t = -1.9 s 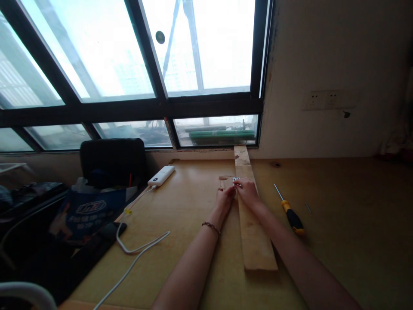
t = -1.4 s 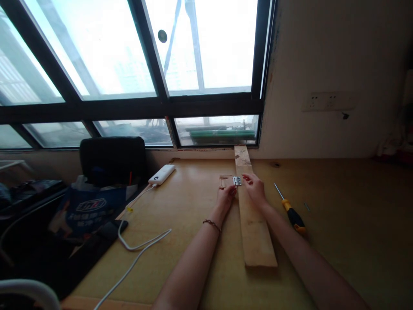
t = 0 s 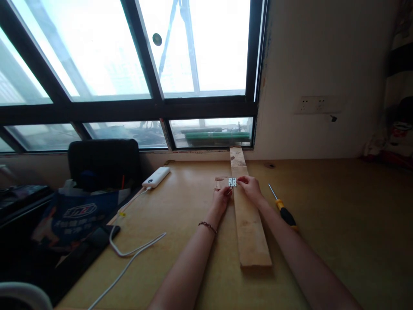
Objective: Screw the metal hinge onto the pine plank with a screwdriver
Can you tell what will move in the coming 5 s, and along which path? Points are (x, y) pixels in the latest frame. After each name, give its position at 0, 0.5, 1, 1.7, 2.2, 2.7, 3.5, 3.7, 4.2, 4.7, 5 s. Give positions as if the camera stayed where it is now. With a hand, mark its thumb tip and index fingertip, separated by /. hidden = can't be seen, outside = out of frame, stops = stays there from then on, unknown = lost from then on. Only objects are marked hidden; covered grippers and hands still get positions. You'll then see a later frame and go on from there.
yellow and black screwdriver: (284, 212) (284, 212) (284, 212) (284, 212) (285, 213) (254, 152) (213, 156) (216, 156) (217, 156) (222, 157) (221, 157)
left hand: (230, 187)/(228, 184) (229, 187)/(228, 184) (230, 186)/(228, 184) (221, 187)/(212, 187) (286, 207)/(290, 212) (264, 161)/(262, 154) (222, 158)/(216, 155) (224, 159)/(219, 156) (225, 160)/(220, 156) (231, 162)/(225, 158) (230, 163)/(223, 159)
right hand: (238, 181)/(237, 180) (236, 183)/(234, 183) (231, 191)/(232, 170) (229, 189)/(231, 170) (230, 190)/(231, 176) unknown

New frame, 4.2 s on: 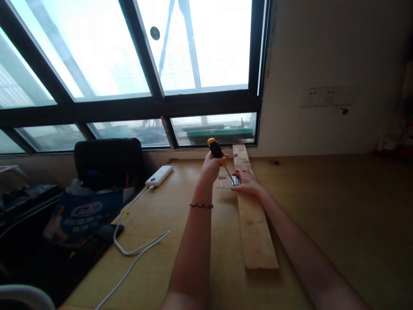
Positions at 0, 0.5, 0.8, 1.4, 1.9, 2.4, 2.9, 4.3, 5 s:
yellow and black screwdriver: (219, 154) (224, 154) (223, 154) (226, 155) (228, 155) (227, 155) (224, 153) stops
left hand: (228, 158)/(222, 154) (234, 160)/(227, 156) (233, 161)/(225, 157) (235, 162)/(228, 156) (237, 161)/(229, 157) (235, 161)/(228, 157) (233, 159)/(226, 156) (238, 160)/(222, 149) unknown

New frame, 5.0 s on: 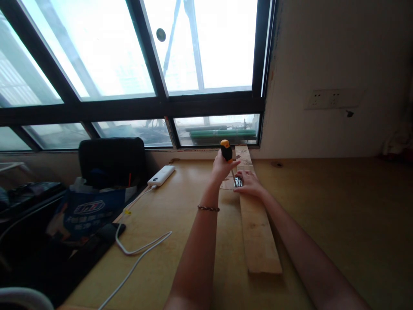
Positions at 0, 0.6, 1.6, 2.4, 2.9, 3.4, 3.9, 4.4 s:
yellow and black screwdriver: (227, 155) (225, 152) (225, 151) (233, 155) (235, 156) (234, 156) (236, 157) (238, 156)
right hand: (234, 191)/(236, 174) (234, 191)/(236, 174) (242, 187)/(241, 172) stops

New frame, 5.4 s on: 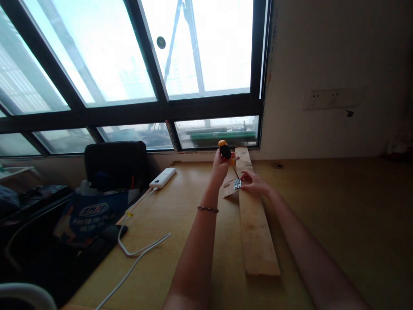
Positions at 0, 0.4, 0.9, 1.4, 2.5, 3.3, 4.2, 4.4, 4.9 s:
yellow and black screwdriver: (228, 156) (229, 155) (230, 158) (230, 158) (267, 205) (291, 204) (288, 207) stops
left hand: (233, 158)/(228, 151) (235, 158)/(227, 150) (240, 160)/(230, 152) (237, 161)/(228, 150) (272, 215)/(285, 214) (244, 210)/(243, 208) (247, 214)/(243, 208) stops
right hand: (241, 188)/(240, 173) (241, 188)/(240, 173) (241, 188)/(240, 173) (241, 188)/(240, 174) (262, 202)/(257, 200) (289, 207)/(291, 207) (286, 209)/(291, 204) (286, 209)/(291, 204) (274, 205)/(272, 198)

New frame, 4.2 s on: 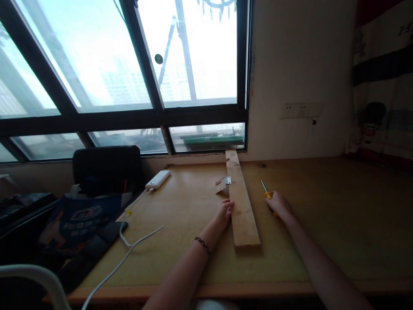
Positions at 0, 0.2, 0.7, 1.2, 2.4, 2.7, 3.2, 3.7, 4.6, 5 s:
long pine plank: (239, 199) (239, 199) (239, 199) (240, 198) (242, 186) (274, 177) (305, 159) (302, 154) (305, 156) (305, 156)
metal hinge with small wood block: (225, 183) (225, 183) (225, 183) (225, 183) (225, 170) (255, 163) (289, 150) stops
yellow and black screwdriver: (269, 197) (269, 197) (269, 196) (269, 196) (269, 196) (269, 196) (269, 196) (269, 196) (269, 196) (284, 195)
left hand: (235, 204)/(233, 199) (235, 204)/(233, 199) (235, 204)/(234, 199) (236, 205)/(235, 199) (242, 199)/(240, 191) (278, 197)/(272, 186) (310, 184)/(300, 175) (310, 179)/(304, 171) (243, 202)/(247, 201) (239, 205)/(244, 200)
right hand: (267, 199)/(272, 195) (267, 198)/(272, 195) (257, 195)/(255, 190) (247, 204)/(243, 201) unknown

